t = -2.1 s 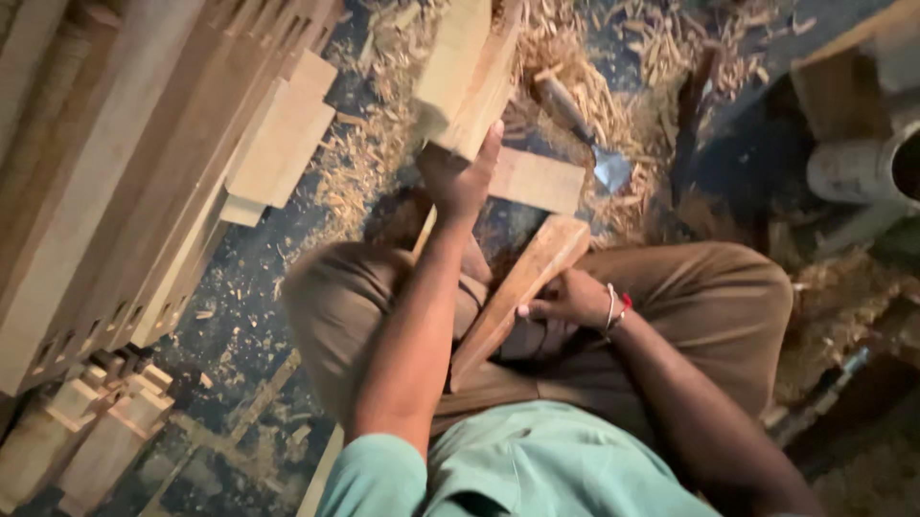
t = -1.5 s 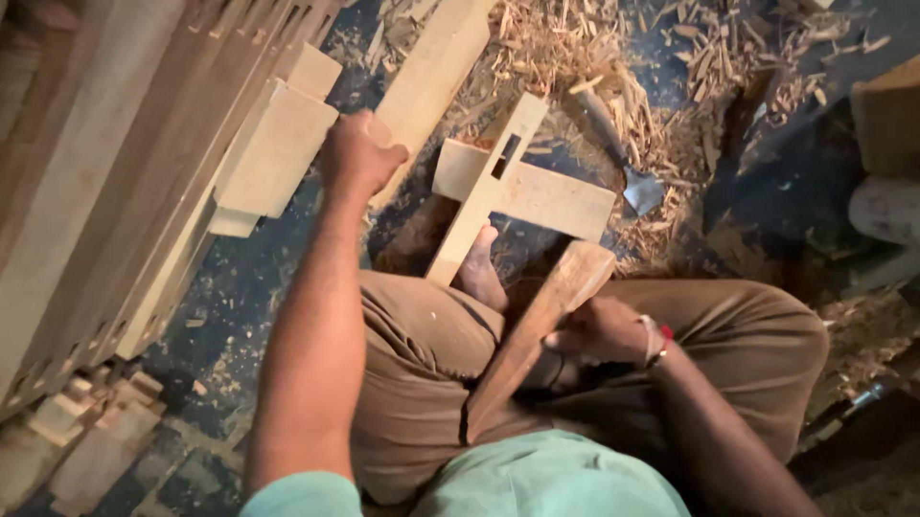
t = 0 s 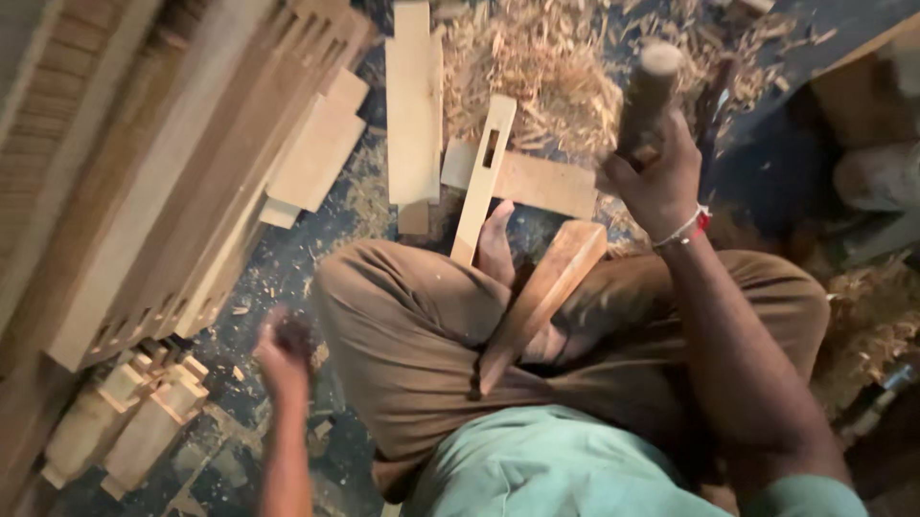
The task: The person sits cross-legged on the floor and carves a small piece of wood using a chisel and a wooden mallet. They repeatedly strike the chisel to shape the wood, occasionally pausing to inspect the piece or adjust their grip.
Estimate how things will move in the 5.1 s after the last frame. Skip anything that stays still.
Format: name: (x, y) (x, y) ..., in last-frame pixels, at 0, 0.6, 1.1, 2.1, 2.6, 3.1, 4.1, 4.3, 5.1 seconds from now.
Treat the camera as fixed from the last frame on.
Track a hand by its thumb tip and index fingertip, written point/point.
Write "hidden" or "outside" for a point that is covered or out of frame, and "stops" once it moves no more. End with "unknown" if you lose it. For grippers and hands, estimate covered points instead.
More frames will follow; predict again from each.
wide chisel with wooden handle: (643, 115) (524, 94) (570, 113) (608, 126) (595, 132) (570, 128) (520, 120) (544, 128) hidden
left hand: (306, 320)/(282, 307) (533, 119)/(529, 56) (583, 134)/(573, 94) (605, 145)/(600, 113) (587, 148)/(590, 120) (564, 147)/(575, 107) (551, 132)/(534, 117) (565, 136)/(551, 114) (556, 143)/(583, 114)
right hand: (603, 153)/(637, 124) (558, 172)/(575, 156) (580, 150)/(602, 141) unknown

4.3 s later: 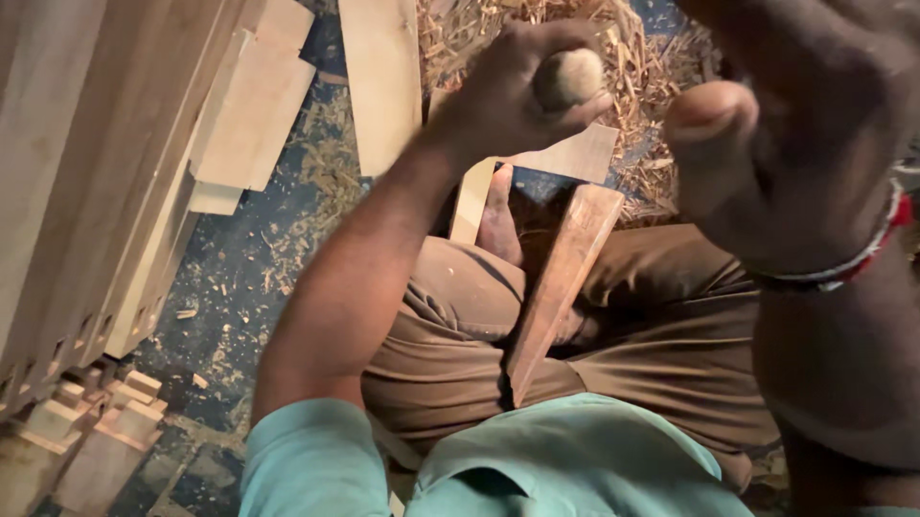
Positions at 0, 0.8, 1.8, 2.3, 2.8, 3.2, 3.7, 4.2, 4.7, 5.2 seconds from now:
wide chisel with wooden handle: (566, 80) hidden (428, 73) (499, 84) (554, 93) hidden hidden hidden (538, 5) (514, 31)
left hand: (606, 99)/(589, 69) (598, 111)/(630, 69) (501, 92)/(471, 81) (545, 139)/(558, 85) (522, 126)/(563, 72) (528, 115)/(542, 60) (523, 101)/(537, 59) (550, 99)/(561, 75) (588, 33)/outside (584, 36)/(548, 28)
right hand: (694, 143)/(684, 77) (500, 97)/(509, 8) (603, 168)/(608, 51) (441, 154)/(470, 41) unknown

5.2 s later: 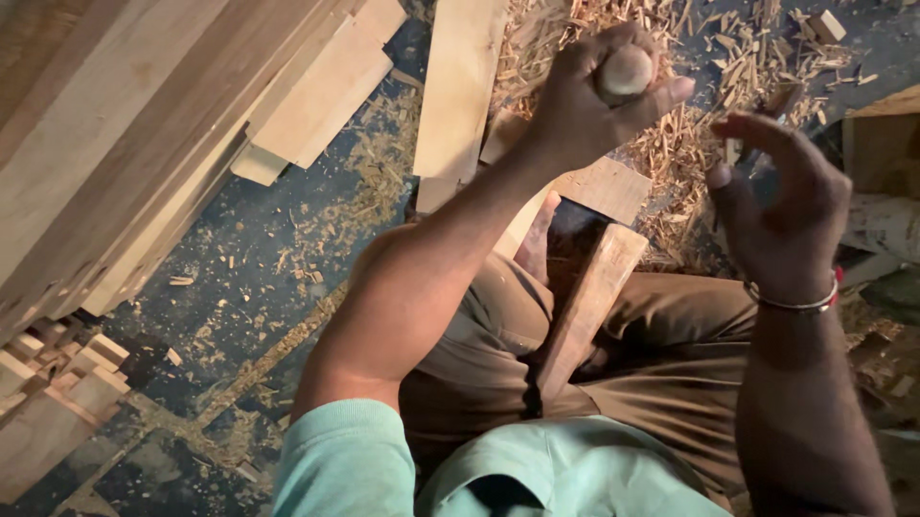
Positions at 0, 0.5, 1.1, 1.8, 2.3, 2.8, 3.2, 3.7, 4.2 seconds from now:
wide chisel with wooden handle: (621, 75) (605, 89) hidden hidden (588, 133) hidden hidden hidden hidden
left hand: (686, 93)/(652, 79) (658, 102)/(630, 94) (577, 142)/(565, 138) (571, 123)/(558, 123) (611, 139)/(597, 135) (629, 132)/(615, 126) (618, 123)/(605, 118) (630, 123)/(617, 117) (625, 119)/(613, 112)
right hand: (716, 162)/(733, 124) (707, 116)/(725, 48) (577, 74)/outside (488, 104)/(541, 43) (535, 138)/(560, 57) (536, 115)/(548, 69) (528, 95)/(594, 104) (549, 130)/(573, 60) (521, 103)/(555, 56)

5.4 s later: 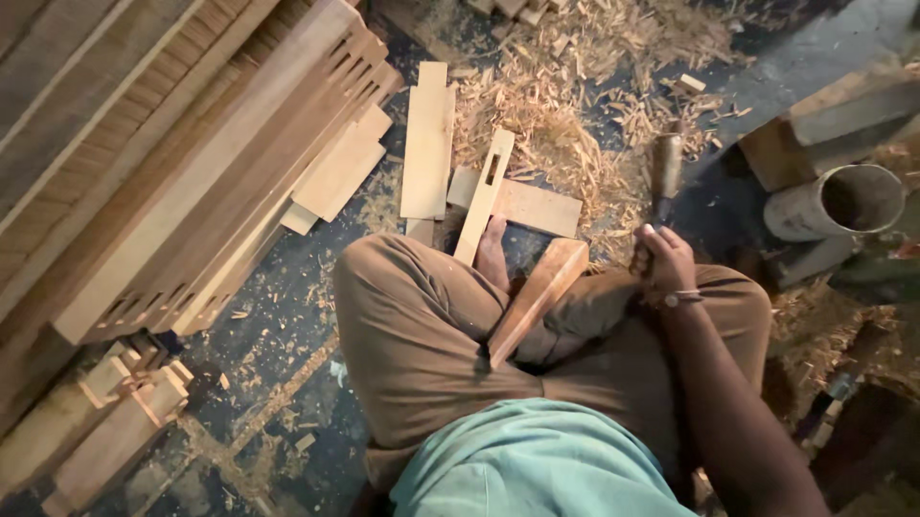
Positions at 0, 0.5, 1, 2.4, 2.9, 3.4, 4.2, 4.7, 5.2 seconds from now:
wide chisel with wooden handle: (663, 194) (655, 191) (653, 194) (537, 165) hidden hidden hidden (473, 142) hidden
narrow wooden rail with mortise slot: (483, 197) (464, 199) (477, 198) (460, 218) stops
left hand: (425, 444)/(415, 425) (392, 415)/(389, 407) (391, 425)/(396, 427) (552, 185)/(545, 163) (548, 187)/(553, 166) (530, 163)/(548, 141) (482, 160)/(482, 141) (512, 154)/(500, 142) (506, 191)/(527, 172)
right hand: (647, 228)/(643, 237) (637, 218)/(632, 227) (647, 221)/(631, 230) (541, 151)/(548, 140) (454, 140)/(475, 138) (450, 153)/(461, 122) (455, 130)/(472, 102) (487, 144)/(502, 115) unknown

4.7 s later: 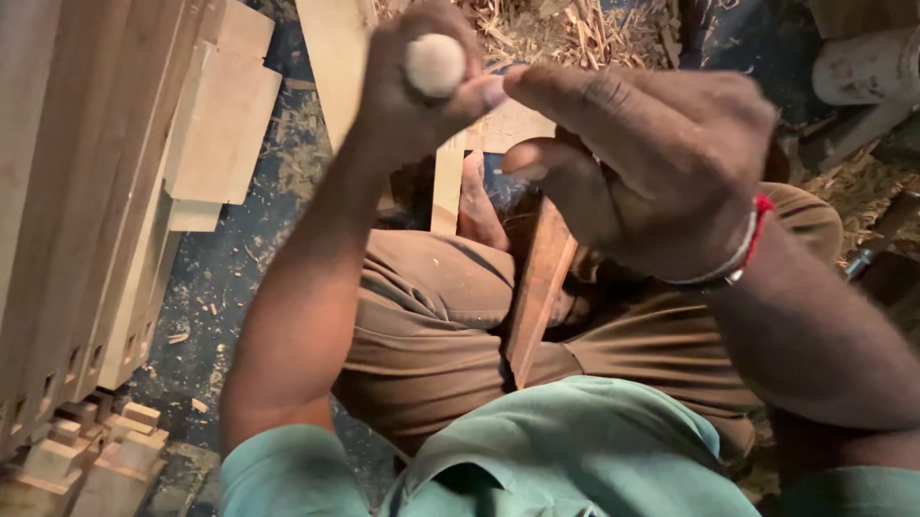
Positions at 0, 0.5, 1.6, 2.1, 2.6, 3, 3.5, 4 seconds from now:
wide chisel with wooden handle: (434, 68) hidden hidden hidden (484, 15) (414, 18) (463, 29) hidden
left hand: (504, 79)/(480, 59) (485, 112)/(507, 68) (494, 94)/(517, 44) (511, 73)/(530, 56) (526, 35)/outside outside (523, 19)/(487, 33) (533, 70)/(518, 54)

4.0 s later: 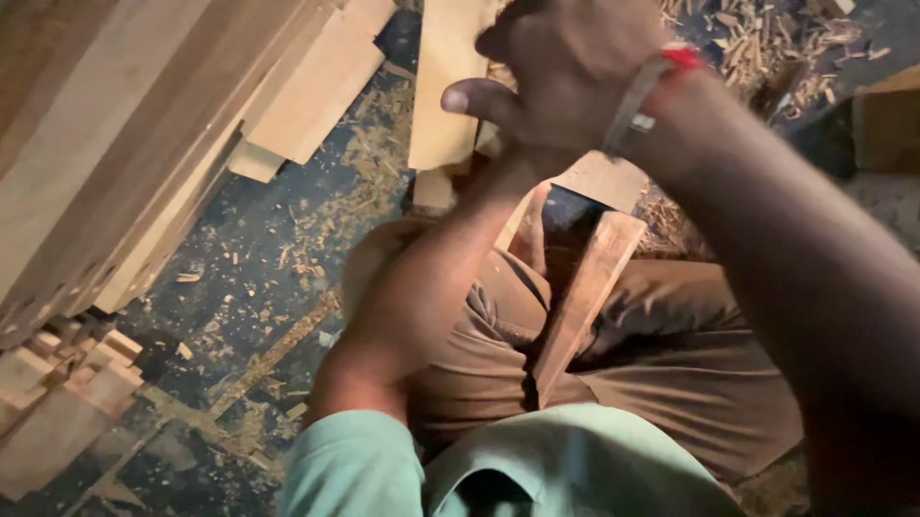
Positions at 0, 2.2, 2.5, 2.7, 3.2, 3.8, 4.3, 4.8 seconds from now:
left hand: (617, 124)/(606, 106) (620, 131)/(608, 122) (638, 124)/(632, 111) (638, 124)/(633, 109) (622, 122)/(625, 106) (625, 106)/(630, 65) (642, 106)/(653, 70) (623, 56)/(593, 61)

